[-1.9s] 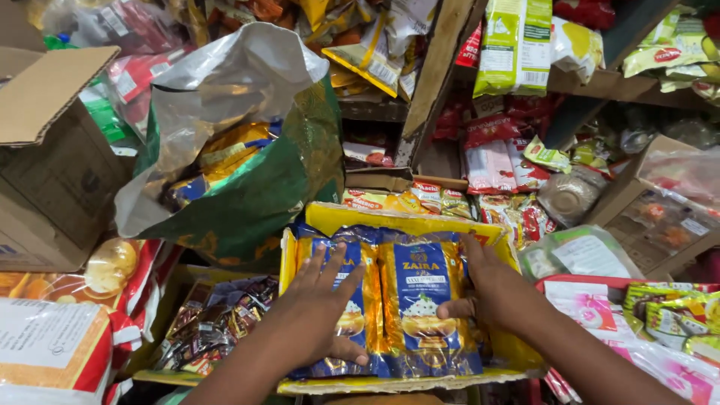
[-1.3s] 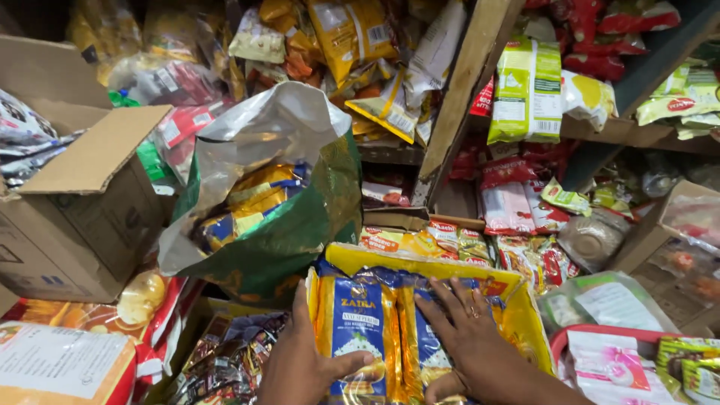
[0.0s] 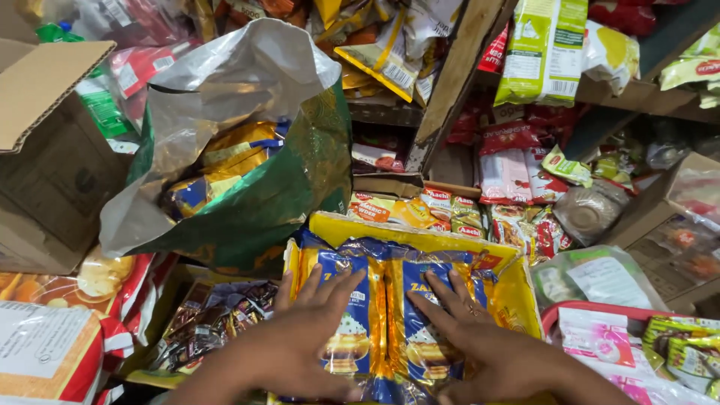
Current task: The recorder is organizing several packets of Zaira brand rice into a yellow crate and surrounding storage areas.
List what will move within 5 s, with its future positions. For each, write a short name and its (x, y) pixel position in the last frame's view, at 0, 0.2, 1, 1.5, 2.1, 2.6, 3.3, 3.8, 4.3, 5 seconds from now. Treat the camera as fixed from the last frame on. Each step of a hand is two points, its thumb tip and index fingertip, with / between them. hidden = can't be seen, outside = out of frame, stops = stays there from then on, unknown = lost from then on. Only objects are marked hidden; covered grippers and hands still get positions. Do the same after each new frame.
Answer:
blue and gold Zaira rice packet: hidden hidden hidden hidden hidden hidden hidden hidden (271, 126) (457, 254)
left hand: (340, 403)/(354, 276) (343, 400)/(354, 281) (401, 344)/(369, 248) (381, 320)/(362, 250) (380, 329)/(351, 243) (290, 205)/(274, 180) (246, 164)/(241, 159) (241, 172)/(225, 174) (181, 142)/(169, 173) (370, 238)/(418, 251)
right hand: (448, 403)/(415, 293) (438, 403)/(417, 293) (408, 371)/(421, 274) (415, 338)/(430, 256) (427, 374)/(422, 300) (430, 377)/(422, 297) (436, 368)/(425, 287) (433, 367)/(423, 286) (413, 366)/(424, 265) (461, 235)/(458, 207)

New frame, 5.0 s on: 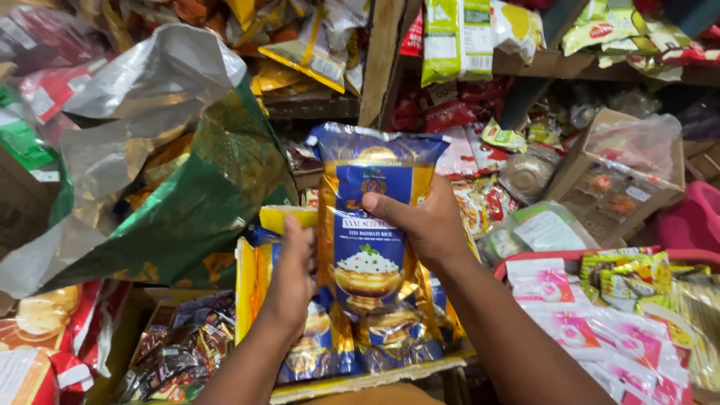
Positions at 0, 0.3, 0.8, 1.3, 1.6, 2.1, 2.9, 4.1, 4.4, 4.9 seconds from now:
blue and gold Zaira rice packet: (371, 219) (353, 235) (355, 227) (360, 235) (364, 263) (386, 277) (396, 276) (381, 244) (379, 260) (382, 268)
left hand: (294, 219)/(347, 226) (353, 252)/(354, 238) (357, 268)/(353, 233) (363, 258)/(366, 237) (360, 286)/(360, 262) (353, 341)/(339, 319) (331, 293)/(318, 292) (318, 284)/(323, 262) (353, 306)/(305, 265) (353, 244)/(330, 226)
right hand: (368, 201)/(369, 177) (375, 215)/(376, 186) (375, 255)/(379, 213) (393, 297)/(410, 258) (433, 288)/(425, 260) (450, 263)/(443, 248) (468, 273)/(465, 271) (423, 274)/(450, 244) (425, 274)/(444, 252) (439, 242)/(448, 221)

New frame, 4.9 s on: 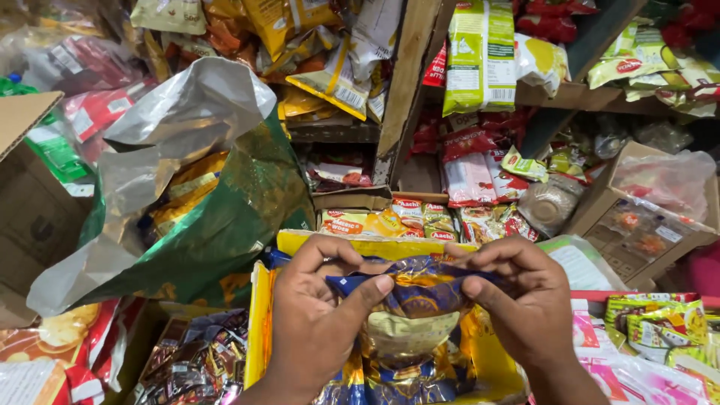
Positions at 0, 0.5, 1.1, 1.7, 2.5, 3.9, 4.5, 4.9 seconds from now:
blue and gold Zaira rice packet: (411, 306) (413, 303) (421, 312) (408, 307) (461, 282) (398, 316) (461, 312) (448, 313)
left hand: (384, 281)/(362, 261) (422, 315)/(417, 269) (411, 289)/(382, 248) (403, 275)/(377, 263) (350, 244)/(402, 338) (352, 239)/(361, 258) (480, 322)/(421, 286) (472, 367)/(400, 294)
right hand: (469, 282)/(479, 261) (445, 308)/(447, 269) (460, 288)/(476, 268) (434, 311)/(425, 275) (562, 250)/(549, 251) (416, 320)/(402, 301) (486, 321)/(490, 281) (480, 334)/(488, 287)

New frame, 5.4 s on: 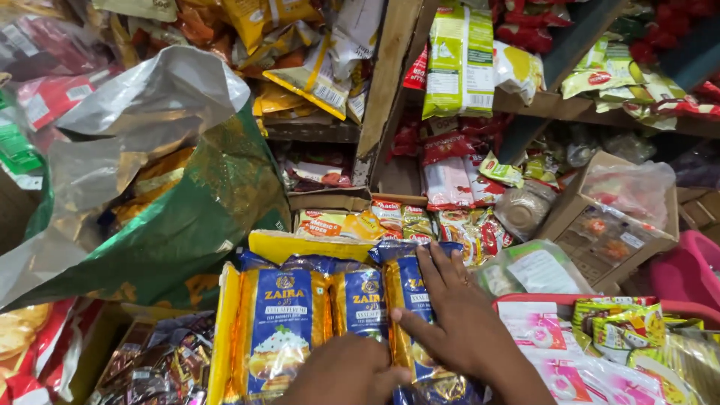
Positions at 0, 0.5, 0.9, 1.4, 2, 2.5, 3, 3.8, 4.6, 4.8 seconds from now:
blue and gold Zaira rice packet: hidden hidden hidden hidden hidden hidden (72, 179) (382, 309) (360, 309) (367, 301)
left hand: (405, 382)/(371, 377) (62, 162)/(57, 157) (183, 216)/(177, 200) (206, 199)/(204, 185) (208, 181)/(208, 169) (155, 172)/(155, 160) (99, 268)/(76, 217) (395, 366)/(355, 303) (362, 366)/(354, 322) (359, 374)/(353, 319)
right hand: (398, 309)/(424, 244) (400, 321)/(417, 246) (415, 308)/(422, 259) (422, 294)/(426, 261) (421, 290)/(426, 259) (425, 299)/(429, 268) (438, 320)/(426, 285) outside/(394, 301) (381, 342)/(380, 294) (370, 377)/(371, 318)

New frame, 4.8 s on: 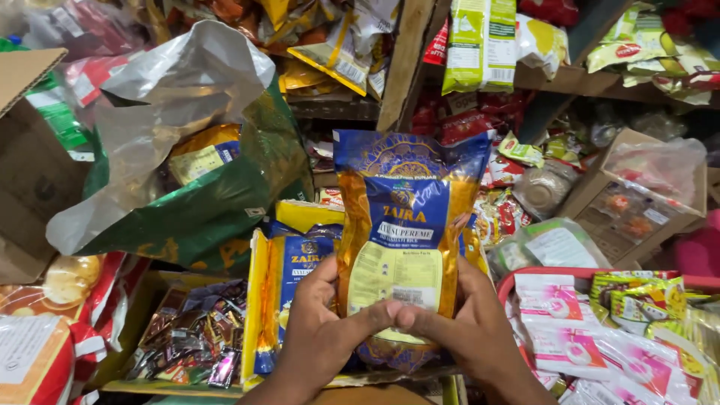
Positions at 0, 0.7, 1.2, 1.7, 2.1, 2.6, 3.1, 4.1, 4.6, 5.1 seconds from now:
blue and gold Zaira rice packet: (403, 247) (373, 236) (312, 237) (393, 207) (404, 196) (401, 208) (392, 230) (383, 233) (395, 242) (387, 244)
left hand: (398, 306)/(389, 264) (378, 256)/(350, 207) (327, 267)/(345, 239) (383, 253)/(384, 226) (388, 272)/(383, 238) (380, 235)/(379, 222) (383, 223)/(382, 221) (380, 193)/(379, 199) (384, 188)/(391, 190) (367, 182)/(383, 188)
right hand: (405, 313)/(404, 268) (415, 330)/(405, 284) (362, 384)/(361, 303) (399, 290)/(381, 234) (402, 259)/(398, 221) (399, 226)/(397, 200) (396, 217)/(395, 189) (396, 194)/(387, 184) (418, 189)/(403, 185) (430, 167)/(417, 192)

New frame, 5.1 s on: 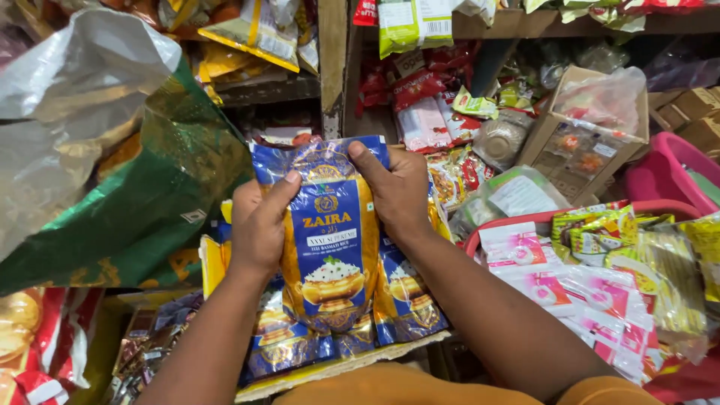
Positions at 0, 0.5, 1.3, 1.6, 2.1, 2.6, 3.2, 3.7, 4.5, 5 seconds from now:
blue and gold Zaira rice packet: (326, 234) (293, 220) (288, 168) (292, 155) (294, 164) (315, 304) (325, 295) (320, 317) (311, 317) (307, 309)
left hand: (290, 173)/(311, 176) (242, 170)/(263, 171) (312, 238)/(294, 200) (311, 241)/(305, 214) (316, 250)/(266, 184) (301, 308)/(291, 258) (294, 330)/(313, 267) (248, 379)/(281, 280) (320, 376)/(307, 270) (301, 374)/(300, 254)
right hand: (355, 145)/(349, 173) (310, 219)/(303, 193) (315, 221)/(303, 198) (312, 210)/(306, 193) (325, 231)/(309, 195) (385, 269)/(387, 289) (360, 308)/(348, 266) (374, 286)/(362, 262) (392, 286)/(363, 267) (377, 351)/(391, 270)

